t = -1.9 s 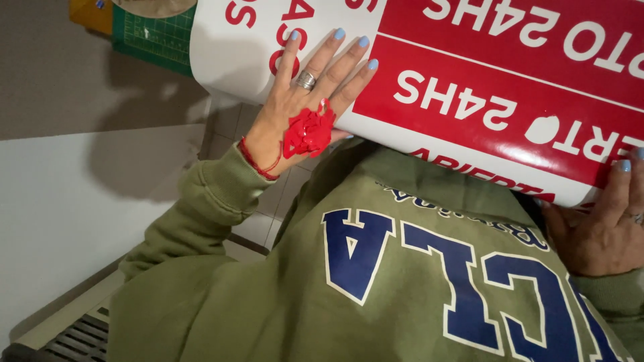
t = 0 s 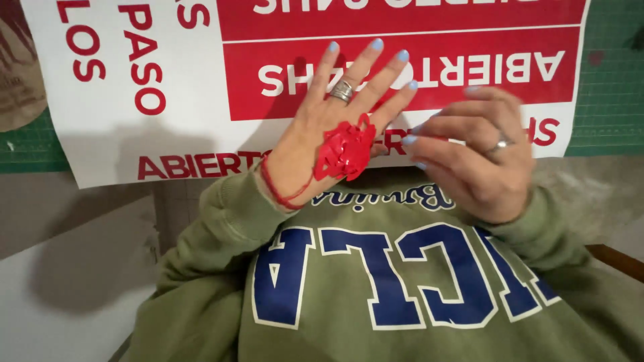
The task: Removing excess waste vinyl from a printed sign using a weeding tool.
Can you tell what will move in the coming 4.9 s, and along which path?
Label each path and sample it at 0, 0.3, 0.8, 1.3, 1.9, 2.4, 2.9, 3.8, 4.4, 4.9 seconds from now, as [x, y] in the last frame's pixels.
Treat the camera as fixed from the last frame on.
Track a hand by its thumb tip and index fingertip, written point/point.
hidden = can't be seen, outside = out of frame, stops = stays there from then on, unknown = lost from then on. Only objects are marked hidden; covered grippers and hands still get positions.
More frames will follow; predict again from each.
clump of red vinyl scraps: [347, 150] [346, 152] [350, 156] [351, 155] [351, 155] [321, 141] [292, 143] [335, 158] [345, 155] [348, 157]
small round red vinyl piece: hidden hidden hidden hidden hidden [388, 130] [385, 107] [383, 130] [387, 122] hidden
left hand: [385, 128]/[412, 80] [392, 135]/[414, 97] [393, 153]/[417, 113] [395, 146]/[419, 109] [395, 146]/[418, 116] [363, 124]/[395, 89] [371, 124]/[380, 97] [379, 127]/[386, 118] [383, 151]/[401, 102] [381, 157]/[402, 93]
right hand: [410, 149]/[416, 138] [380, 160]/[384, 141] [377, 158]/[371, 137] [379, 161]/[375, 152] [385, 171]/[381, 175] [415, 138]/[405, 127] [420, 121]/[397, 110] [388, 127]/[393, 113] [384, 151]/[377, 140] [373, 157]/[365, 142]

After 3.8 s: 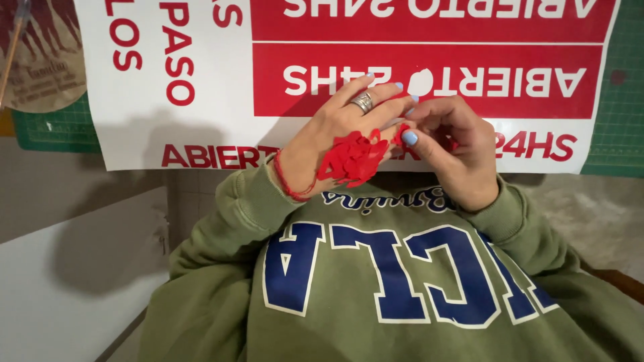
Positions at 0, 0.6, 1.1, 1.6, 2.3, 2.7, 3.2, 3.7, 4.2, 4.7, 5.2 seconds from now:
clump of red vinyl scraps: [354, 158] [363, 157] [365, 159] [364, 157] [370, 151] [370, 151] [370, 151] [374, 153] [387, 141] [420, 106] [414, 111]
small round red vinyl piece: [402, 134] [407, 127] hidden hidden [408, 115] [407, 118] hidden hidden hidden [391, 121] [352, 79]
left hand: [399, 131]/[406, 122] [401, 155]/[421, 108] [397, 161]/[424, 100] [407, 149]/[429, 112] [398, 141]/[422, 88] [402, 147]/[421, 94] [403, 155]/[424, 99] [412, 154]/[425, 120] [403, 150]/[418, 124] [383, 132]/[404, 99] [387, 126]/[406, 89]
right hand: [408, 131]/[414, 118] [402, 154]/[397, 143] [391, 160]/[385, 144] [391, 164]/[391, 157] [388, 172]/[394, 162] [397, 162]/[398, 155] [398, 160]/[401, 155] [405, 150]/[406, 146] [421, 135]/[417, 130] [435, 117]/[431, 114] [439, 118]/[427, 111]

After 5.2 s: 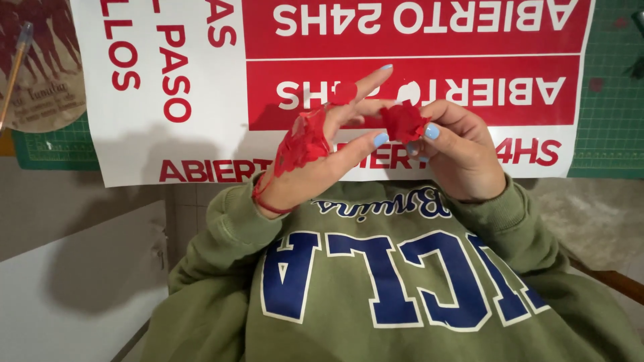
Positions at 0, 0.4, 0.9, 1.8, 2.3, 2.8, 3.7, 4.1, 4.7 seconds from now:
clump of red vinyl scraps: [404, 122] [397, 126] [390, 122] [389, 131] [389, 131] [398, 127] [403, 120] [410, 118] [409, 119]
small round red vinyl piece: [343, 93] [330, 87] [324, 85] [332, 86] [331, 86] [330, 88] [348, 120] [362, 148] [341, 107]
left hand: [378, 136]/[394, 101] [375, 123]/[383, 127] [366, 119]/[357, 133] [371, 126]/[368, 120] [374, 127]/[377, 94] [380, 127]/[391, 118] [390, 126]/[391, 83] [393, 116]/[391, 106] [388, 128]/[401, 115]
right hand: [428, 128]/[416, 121] [422, 128]/[407, 123] [414, 132]/[402, 124] [410, 133]/[403, 133] [396, 133]/[404, 130] [414, 131]/[408, 127] [402, 133]/[418, 115] [414, 126]/[421, 111] [417, 121]/[418, 127]

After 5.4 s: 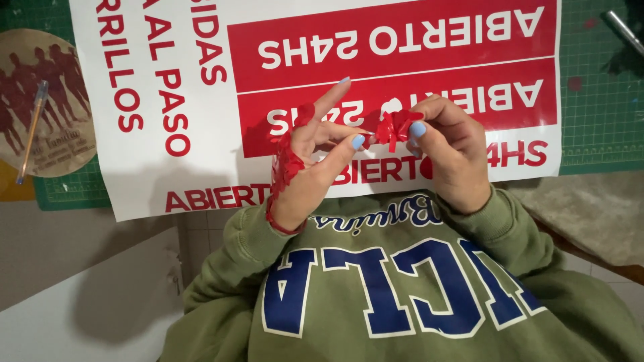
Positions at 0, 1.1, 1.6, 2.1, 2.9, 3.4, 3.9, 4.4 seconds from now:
clump of red vinyl scraps: [389, 128] [356, 121] [363, 86] [360, 96] [380, 98] [369, 93] [352, 55] [367, 18]
small round red vinyl piece: [304, 114] [285, 109] [288, 109] [287, 109] [317, 133] [301, 117] [348, 111] [372, 76]
curved red vinyl letter scrap: hidden [412, 129] [382, 142] [378, 138] [377, 139] [389, 142] hidden hidden
left hand: [371, 142]/[368, 110] [335, 137]/[326, 87] [365, 143]/[325, 73] [354, 138]/[328, 72] [365, 146]/[352, 86] [365, 147]/[348, 97] [377, 116]/[360, 64] [371, 81]/[382, 33]
right hand: [415, 124]/[413, 126] [430, 123]/[426, 123] [404, 138]/[405, 140] [408, 135]/[406, 137] [390, 145]/[396, 144] [412, 132]/[409, 134] [413, 160]/[422, 174] [334, 199]/[326, 201]

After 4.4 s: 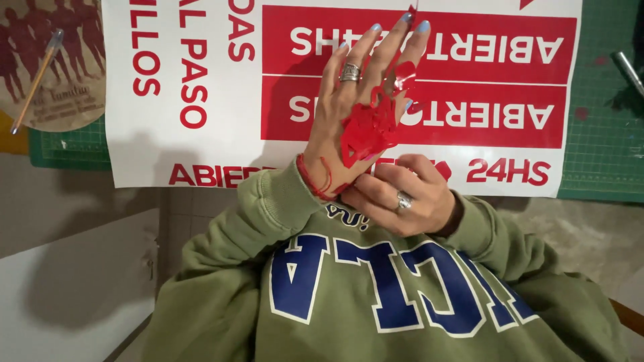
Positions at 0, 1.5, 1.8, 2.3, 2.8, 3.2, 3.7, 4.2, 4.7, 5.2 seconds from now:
clump of red vinyl scraps: [411, 17] [410, 42] [425, 45] [419, 67] [408, 92] [409, 124] [399, 128] [406, 132] [408, 126] [407, 122]
small round red vinyl piece: [404, 74] [388, 74] [385, 79] [374, 73] [338, 71] [350, 93] [348, 104] [365, 109] [340, 93] [338, 94]
curved red vinyl letter scrap: hidden [350, 174] [345, 197] [349, 171] [314, 173] [329, 186] [333, 187] [339, 190] [327, 192] [327, 193]
left hand: [402, 79]/[423, 33] [410, 116]/[406, 51] [409, 111]/[420, 56] [398, 105]/[417, 59] [383, 102]/[389, 54] [388, 122]/[399, 70] [380, 108]/[392, 92] [404, 122]/[413, 77] [398, 130]/[385, 66] [400, 131]/[387, 67]
right hand: [353, 190]/[345, 190] [369, 170]/[371, 168] [350, 194]/[354, 179] [364, 173]/[370, 172] [419, 150]/[418, 147] [434, 120]/[418, 119] [426, 125]/[419, 129] [416, 130]/[412, 136] [419, 126]/[430, 124] [419, 127]/[428, 129]

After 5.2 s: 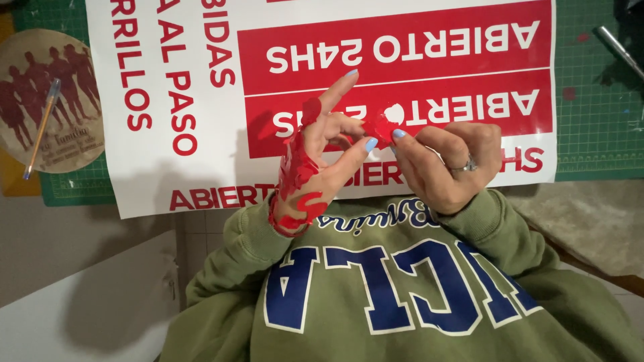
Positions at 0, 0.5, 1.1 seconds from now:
small round red vinyl piece: [310, 110] [316, 118] [323, 117]
left hand: [374, 138]/[354, 79] [373, 142]/[355, 81] [381, 140]/[374, 94]
right hand: [394, 132]/[402, 134] [398, 133]/[404, 130] [414, 125]/[411, 134]

